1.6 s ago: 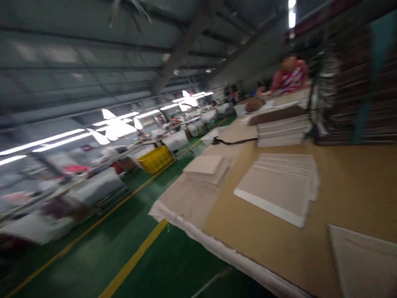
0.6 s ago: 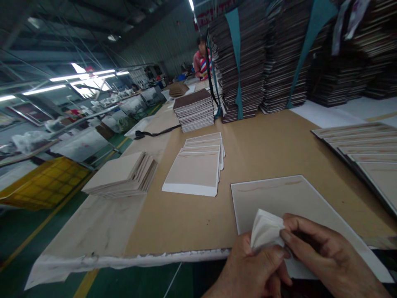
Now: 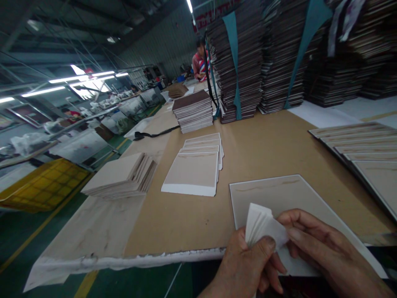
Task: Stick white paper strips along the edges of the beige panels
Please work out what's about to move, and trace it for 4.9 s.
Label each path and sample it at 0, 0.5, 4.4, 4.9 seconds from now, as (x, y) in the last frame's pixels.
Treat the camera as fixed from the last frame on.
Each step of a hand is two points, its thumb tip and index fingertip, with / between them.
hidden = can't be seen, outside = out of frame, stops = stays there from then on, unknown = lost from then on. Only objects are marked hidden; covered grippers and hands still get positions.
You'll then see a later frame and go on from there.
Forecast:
white paper strip: (277, 233) (274, 229) (261, 189) (260, 188)
left hand: (276, 237)/(283, 268) (278, 235)/(279, 237) unknown
right hand: (283, 229)/(276, 233) (282, 230)/(284, 250) (295, 175)/(300, 176) (294, 173)/(298, 175)

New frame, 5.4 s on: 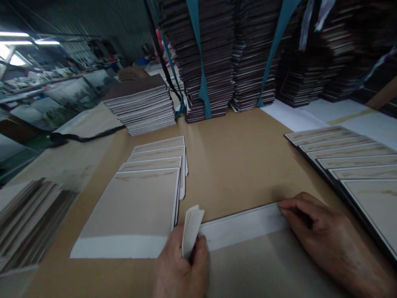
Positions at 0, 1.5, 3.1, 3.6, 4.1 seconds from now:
bunch of white paper strips: (192, 232) hidden hidden hidden (66, 287)
beige panel: (257, 265) hidden (132, 91) (121, 89) (131, 86)

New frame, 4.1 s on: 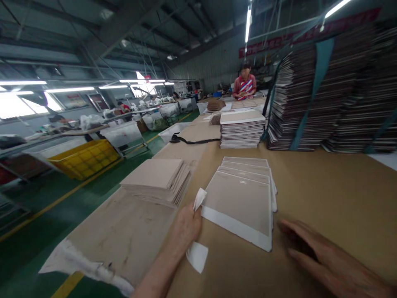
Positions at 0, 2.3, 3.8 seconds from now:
bunch of white paper strips: (198, 223) outside outside
left hand: (198, 207)/(202, 207) outside outside

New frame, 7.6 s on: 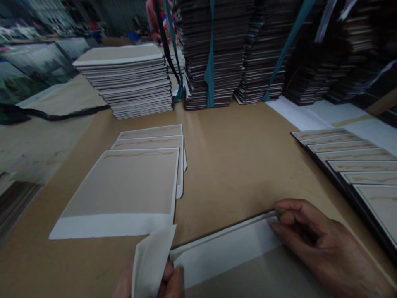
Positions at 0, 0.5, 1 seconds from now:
right hand: (278, 220)/(276, 209) (274, 219)/(274, 210) (280, 220)/(275, 225)

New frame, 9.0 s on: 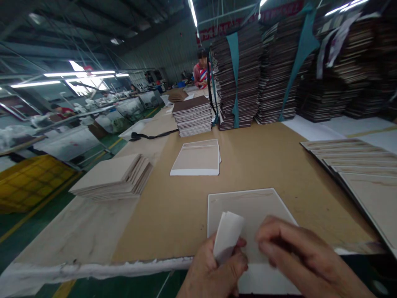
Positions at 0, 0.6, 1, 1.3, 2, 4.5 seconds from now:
bunch of white paper strips: (227, 238) (237, 237) (217, 229) (203, 222) (214, 220) (204, 194)
white paper strip: hidden (253, 234) (246, 226) (236, 225) (241, 220) (244, 196)
left hand: (249, 255)/(240, 247) (253, 254)/(253, 256) (234, 227)/(232, 245) (223, 216)/(226, 225) (226, 220)/(222, 222) (211, 201)/(206, 199)
right hand: (263, 244)/(261, 249) (258, 224)/(262, 242) (257, 219)/(253, 217) (257, 218)/(256, 219) (261, 212)/(260, 203) unknown

